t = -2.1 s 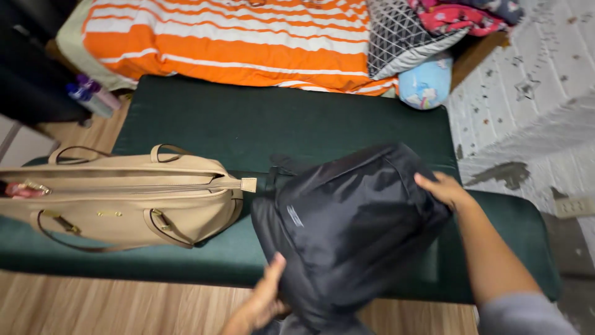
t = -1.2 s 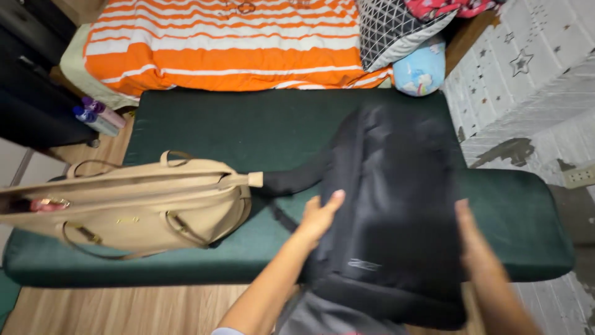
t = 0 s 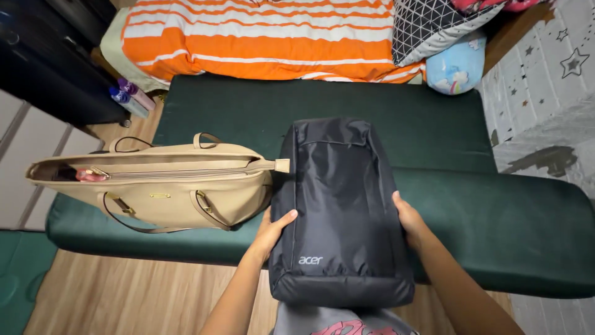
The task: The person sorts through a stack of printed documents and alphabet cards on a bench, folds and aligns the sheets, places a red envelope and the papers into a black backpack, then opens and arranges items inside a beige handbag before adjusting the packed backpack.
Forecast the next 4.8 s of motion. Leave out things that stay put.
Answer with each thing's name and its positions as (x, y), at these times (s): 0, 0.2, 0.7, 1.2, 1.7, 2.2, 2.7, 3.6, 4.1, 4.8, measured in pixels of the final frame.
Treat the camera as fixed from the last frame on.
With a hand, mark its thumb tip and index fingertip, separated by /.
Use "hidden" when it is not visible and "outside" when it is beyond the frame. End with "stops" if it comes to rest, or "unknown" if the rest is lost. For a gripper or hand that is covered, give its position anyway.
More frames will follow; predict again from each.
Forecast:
left hand: (291, 214)/(281, 207) (293, 218)/(269, 198) (315, 248)/(299, 219) (81, 287)/(116, 255) (41, 271)/(82, 256) (106, 268)/(61, 252) (102, 285)/(69, 271) outside/(38, 333) outside/(82, 292) (55, 298)/(129, 260)
right hand: (395, 195)/(381, 203) (390, 198)/(411, 176) (352, 228)/(369, 198) (462, 220)/(408, 202) (387, 290)/(394, 262) (326, 312)/(377, 285) (328, 307)/(383, 284) (317, 287)/(315, 245) outside/(387, 283) outside/(423, 310)

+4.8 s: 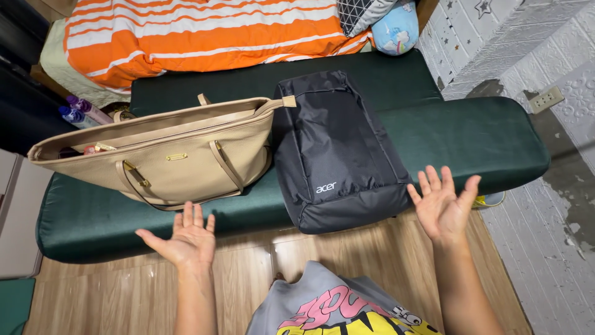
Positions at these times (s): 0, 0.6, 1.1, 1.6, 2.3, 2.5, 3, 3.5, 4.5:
beige handbag: (167, 152) (167, 152) (167, 152) (178, 117) (155, 71) (174, 82) (201, 117) (177, 116) (177, 116)
left hand: (137, 233)/(179, 210) (83, 271)/(127, 240) (66, 174)/(60, 176) (75, 145)/(81, 157) (65, 73)/(72, 79) (104, 89)/(111, 91) (144, 122)/(149, 129) (110, 117)/(114, 122) (38, 183)/(80, 182)
right hand: (481, 181)/(443, 165) (349, 140)/(325, 139) (309, 104)/(301, 108) (279, 100)/(283, 108) (237, 48)/(242, 53) (234, 61)/(239, 68) (247, 93)/(252, 97) (243, 75)/(259, 79) (335, 131)/(322, 130)

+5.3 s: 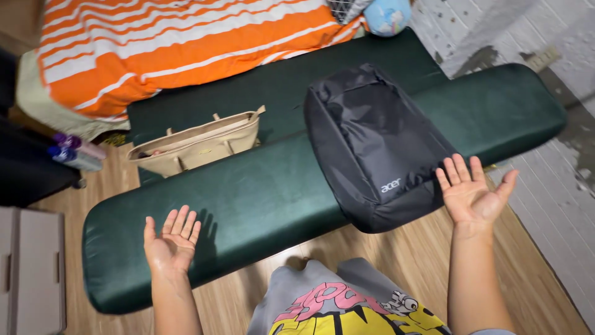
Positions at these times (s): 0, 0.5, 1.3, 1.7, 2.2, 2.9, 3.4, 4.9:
black Acer backpack: (377, 146) (377, 146) (377, 146) (377, 146) (377, 146) (377, 146) (370, 134) (247, 180)
left hand: (149, 217)/(177, 208) (249, 180)/(219, 170) (238, 206)/(187, 198) (201, 232)/(148, 235) (197, 230)/(150, 235) (310, 166)/(300, 174) (338, 152)/(336, 162) (161, 224)/(187, 230)
right hand: (516, 172)/(471, 153) (492, 198)/(509, 189) (430, 192)/(481, 169) (391, 181)/(432, 148) (374, 173)/(411, 134) (418, 104)/(412, 114) (415, 101)/(401, 122) (296, 121)/(297, 126)

